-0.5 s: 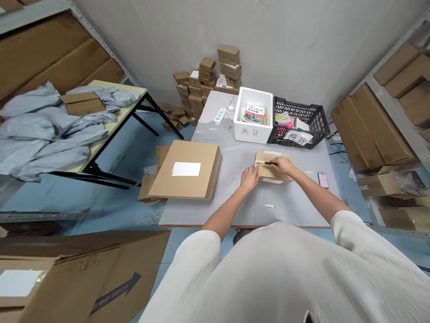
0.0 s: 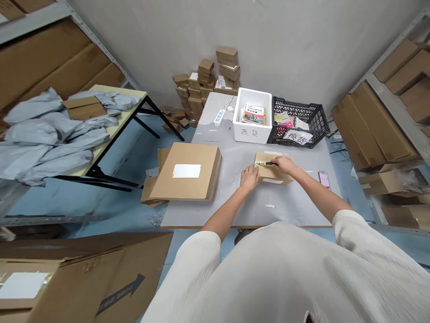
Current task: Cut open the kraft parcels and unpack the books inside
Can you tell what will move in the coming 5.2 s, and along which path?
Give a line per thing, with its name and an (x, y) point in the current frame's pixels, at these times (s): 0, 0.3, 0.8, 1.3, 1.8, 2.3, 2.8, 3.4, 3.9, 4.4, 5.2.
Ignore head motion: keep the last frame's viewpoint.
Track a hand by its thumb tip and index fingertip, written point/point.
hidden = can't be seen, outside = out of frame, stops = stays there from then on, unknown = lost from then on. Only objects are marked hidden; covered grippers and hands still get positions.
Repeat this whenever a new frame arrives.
black and yellow utility knife: (269, 163) (271, 163) (278, 165) (283, 165) (292, 166) (300, 167) (295, 165) (288, 164) (302, 167) (308, 177) (307, 180)
left hand: (258, 175)/(258, 167) (258, 175)/(259, 167) (258, 176)/(258, 167) (271, 175)/(271, 163) (270, 176)/(270, 170) (273, 179)/(270, 167) (272, 180)/(272, 166) (271, 181)/(272, 167) (272, 181)/(272, 167) (274, 181)/(272, 168) (269, 182)/(268, 172)
right hand: (273, 164)/(272, 164) (274, 165)/(273, 165) (281, 165)/(280, 166) (285, 167)/(284, 167) (295, 167)/(293, 167) (302, 169)/(300, 170) (298, 167)/(295, 167) (289, 167)/(288, 168) (304, 169)/(304, 171) (304, 177)/(307, 181) (303, 177)/(306, 182)

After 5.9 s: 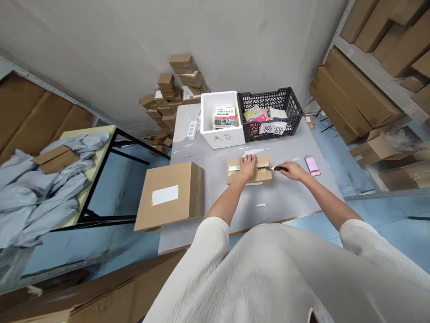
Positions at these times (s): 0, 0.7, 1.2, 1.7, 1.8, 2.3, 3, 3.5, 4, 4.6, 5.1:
black and yellow utility knife: (279, 169) (283, 160) (263, 158) (264, 166) (262, 171) (261, 160) (262, 158) (270, 165) (272, 165) (274, 169) (281, 174)
left hand: (256, 169)/(256, 157) (255, 170)/(256, 159) (247, 183)/(241, 172) (235, 177)/(236, 172) (234, 177)/(237, 172) (253, 173)/(247, 166) (253, 179)/(249, 162) (256, 182)/(254, 170) (255, 185)/(256, 172) stops
right hand: (281, 171)/(277, 167) (286, 164)/(285, 158) (264, 163)/(263, 158) (266, 171)/(266, 167) (266, 175)/(265, 170) (262, 164)/(262, 161) (263, 163)/(264, 161) (271, 166)/(273, 170) (276, 166)/(275, 166) (275, 172)/(277, 172) (275, 177)/(279, 177)

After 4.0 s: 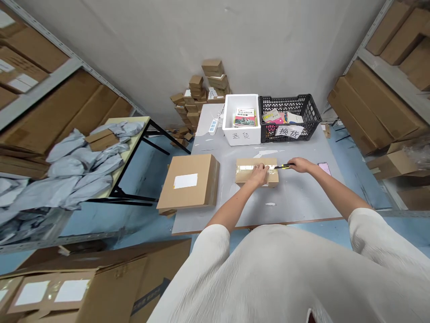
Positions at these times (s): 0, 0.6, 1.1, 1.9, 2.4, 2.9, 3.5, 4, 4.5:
black and yellow utility knife: (285, 166) (287, 171) (294, 176) (294, 172) (286, 174) (285, 172) (297, 164) (298, 164) hidden
left hand: (266, 183)/(269, 171) (266, 184)/(268, 171) (266, 185)/(269, 172) (266, 171)/(267, 163) (264, 171)/(266, 159) (265, 169)/(266, 160) (265, 170)/(264, 161) stops
right hand: (289, 167)/(288, 168) (287, 172)/(289, 173) (287, 178)/(291, 178) (289, 169)/(291, 171) (289, 178)/(285, 172) (288, 176)/(285, 171) (298, 175)/(298, 171) (293, 177)/(296, 175) (284, 168)/(284, 163)

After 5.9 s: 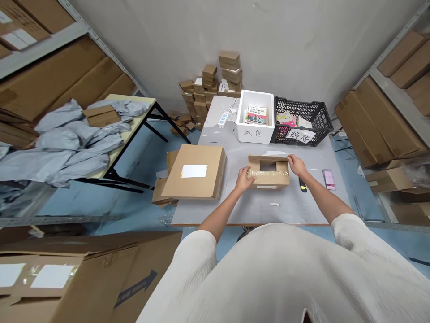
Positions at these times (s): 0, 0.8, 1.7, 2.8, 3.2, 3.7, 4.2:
left hand: (254, 178)/(251, 167) (254, 179)/(252, 172) (260, 191)/(269, 181) (257, 182)/(256, 163) (252, 186)/(258, 160) (256, 189)/(256, 161) (256, 189)/(254, 160)
right hand: (288, 158)/(286, 158) (283, 162)/(280, 163) (273, 170)/(280, 161) (299, 169)/(293, 166) (298, 173)/(300, 165) (274, 173)/(271, 173) (263, 181)/(254, 176)

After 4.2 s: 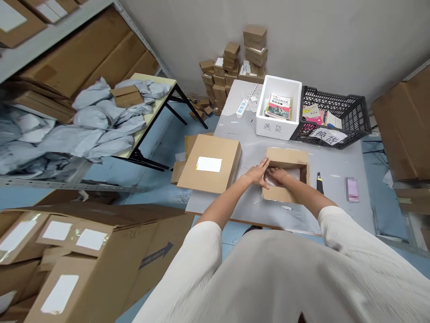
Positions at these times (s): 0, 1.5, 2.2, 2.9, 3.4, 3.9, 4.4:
small taped cardboard box: (286, 176) (286, 176) (285, 171) (283, 162) (281, 160) stops
book with American flag cover: (281, 178) (286, 175) (319, 138) (322, 191) (296, 200) (287, 196) (286, 195)
translucent white wrapping sheet: (281, 178) (287, 174) (322, 137) (323, 192) (298, 200) (288, 195) (289, 194)
left hand: (270, 190)/(271, 158) (270, 190)/(270, 158) (272, 185)/(270, 156) (272, 174)/(266, 151) (267, 171)/(263, 155) stops
right hand: (277, 181)/(268, 174) (276, 177)/(273, 178) (329, 142)/(331, 138) (329, 188)/(326, 184) (303, 195)/(305, 195) (294, 194)/(296, 195) (301, 187)/(309, 179)

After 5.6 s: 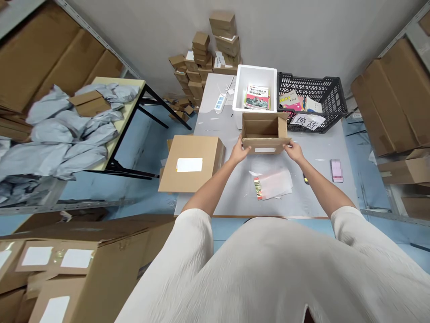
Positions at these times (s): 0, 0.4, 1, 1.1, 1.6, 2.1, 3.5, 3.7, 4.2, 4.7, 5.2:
book with American flag cover: (271, 185) (271, 185) (273, 185) (273, 185) (272, 184) (271, 181) (274, 180) (270, 180) (256, 177) (267, 177) (267, 182)
translucent white wrapping sheet: (275, 184) (275, 184) (275, 183) (275, 183) (272, 183) (271, 180) (255, 165) (255, 163) (272, 171) (286, 170) (280, 157)
right hand: (282, 145)/(282, 142) (280, 146)/(282, 139) (286, 172)/(286, 167) (286, 177)/(286, 173) (281, 182)/(280, 179) (273, 169)/(276, 169) (284, 189)/(285, 175) (281, 187)/(283, 174) (280, 183)/(279, 181) (293, 166)/(292, 161) (281, 159)/(284, 155)

